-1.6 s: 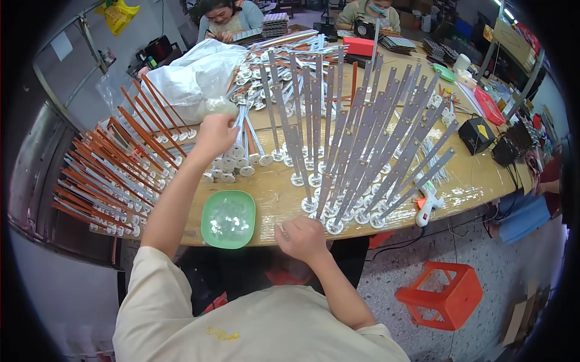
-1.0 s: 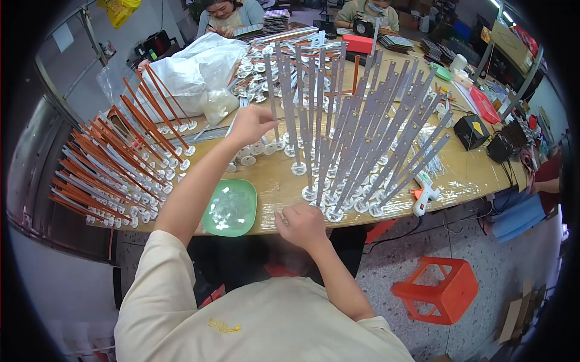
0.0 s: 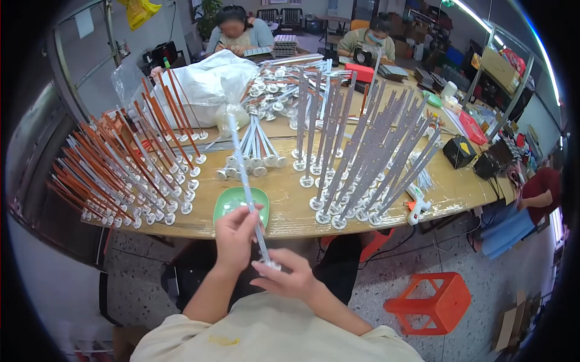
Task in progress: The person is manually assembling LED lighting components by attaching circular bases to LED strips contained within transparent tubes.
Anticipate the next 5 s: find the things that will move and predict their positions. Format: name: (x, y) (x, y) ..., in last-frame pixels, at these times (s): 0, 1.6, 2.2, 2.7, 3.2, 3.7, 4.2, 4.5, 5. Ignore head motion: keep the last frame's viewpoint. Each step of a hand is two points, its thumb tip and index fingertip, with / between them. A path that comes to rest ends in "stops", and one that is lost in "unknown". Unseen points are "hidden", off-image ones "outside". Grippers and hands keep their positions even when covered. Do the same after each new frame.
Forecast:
LED strip with round white base: (247, 192) (267, 224) (229, 214) (206, 227) (205, 247) (202, 245) (225, 240) (233, 242) (245, 256)
small clear plastic tab: hidden hidden hidden hidden hidden hidden (277, 287) (280, 288) (290, 291)
left hand: (256, 213)/(262, 209) (261, 282)/(274, 265) (242, 290)/(245, 256) (227, 301)/(243, 287) (241, 308)/(250, 295) (245, 303)/(253, 287) (277, 294)/(269, 291) (279, 290)/(269, 289) (285, 292)/(281, 289)
right hand: (259, 278)/(260, 262) (270, 310)/(264, 298) (249, 301)/(248, 296) (252, 242)/(257, 240) (242, 217)/(242, 215) (239, 222)/(239, 217) (283, 291)/(280, 287) (283, 292)/(281, 287) (293, 292)/(296, 288)

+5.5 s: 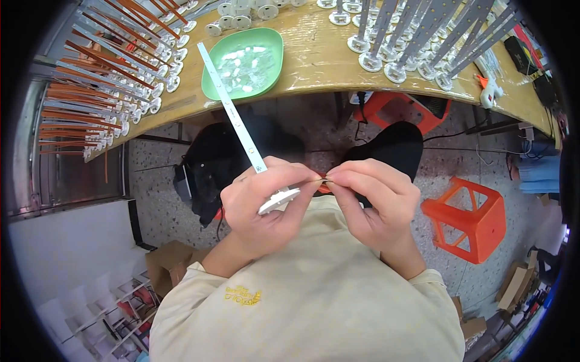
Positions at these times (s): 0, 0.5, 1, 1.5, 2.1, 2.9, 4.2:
LED strip with round white base: (237, 121) (213, 125) (218, 150) (215, 157) (183, 65) outside outside
small clear plastic tab: (324, 180) (320, 178) (304, 178) (302, 182) hidden hidden hidden
left hand: (314, 180)/(304, 169) (272, 190)/(275, 112) (280, 210)/(293, 148) (295, 206)/(301, 158) (277, 129)/(298, 91) outside/(273, 4) outside
right hand: (331, 181)/(339, 175) (334, 177)/(342, 172) (310, 186)/(318, 181) (308, 190)/(319, 178) (400, 138)/(403, 137) (402, 139)/(405, 135) (398, 135)/(402, 133)

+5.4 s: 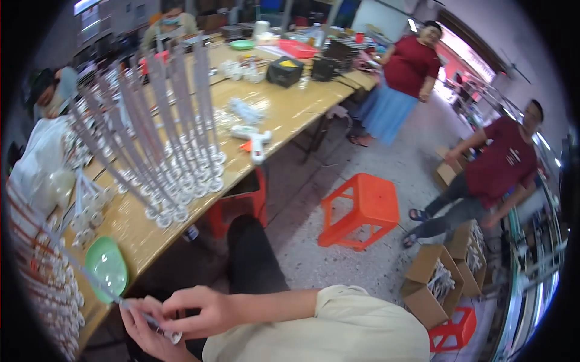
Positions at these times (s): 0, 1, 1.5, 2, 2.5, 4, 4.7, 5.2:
LED strip with round white base: (104, 289) (98, 287) (70, 310) (69, 315) (64, 311) (90, 301) (104, 291) (101, 303)
small clear plastic tab: hidden hidden hidden hidden hidden (154, 297) (179, 301) (194, 316)
left hand: (128, 307)/(140, 307) (133, 321)/(143, 307) (128, 336)/(138, 327) (133, 347)/(141, 343) (129, 352)/(136, 348) (165, 332)/(158, 330) (179, 305)/(158, 306) (190, 322)/(166, 317)
right hand: (179, 334)/(167, 324) (176, 340)/(165, 332) (120, 282)/(118, 277) (121, 280)/(119, 278) (115, 277)/(112, 274) (157, 290)/(154, 287) (186, 303)/(183, 299) (199, 317)/(197, 313)

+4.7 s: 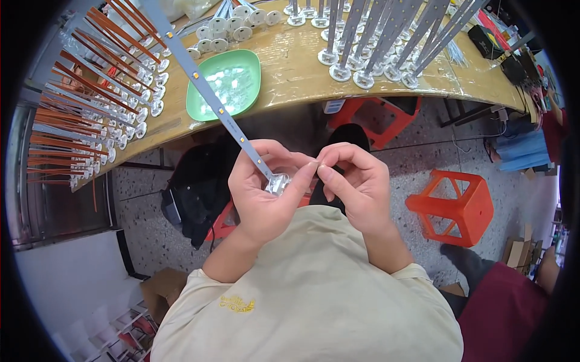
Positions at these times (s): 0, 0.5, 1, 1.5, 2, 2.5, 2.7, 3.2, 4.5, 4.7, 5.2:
LED strip with round white base: (213, 101) (195, 115) (251, 63) (245, 69) outside (206, 13) (212, 3) (224, 1) hidden hidden hidden
LED strip with round white base: hidden hidden hidden hidden hidden hidden hidden hidden (257, 103) (218, 105) (260, 126)
small clear plastic tab: (317, 163) (318, 190) (332, 148) (330, 152) hidden hidden hidden hidden hidden hidden hidden
left hand: (310, 167)/(283, 154) (306, 194)/(281, 172) (313, 101)/(308, 80) (327, 117)/(312, 87) (212, 45)/(231, 46) (202, 22)/(202, 20) (207, 14)/(210, 16) (228, 12)/(224, 16) (260, 133)/(293, 138) (250, 180)/(276, 137) (251, 161)/(302, 151)
right hand: (323, 170)/(324, 164) (321, 194)/(325, 188) (338, 157)/(348, 152) (330, 156)/(336, 153) (339, 148)/(341, 147) (336, 151)/(337, 151) (336, 149)/(337, 149) (337, 146)/(336, 147) (286, 210)/(289, 191) (276, 214)/(279, 187) (294, 210)/(297, 202)

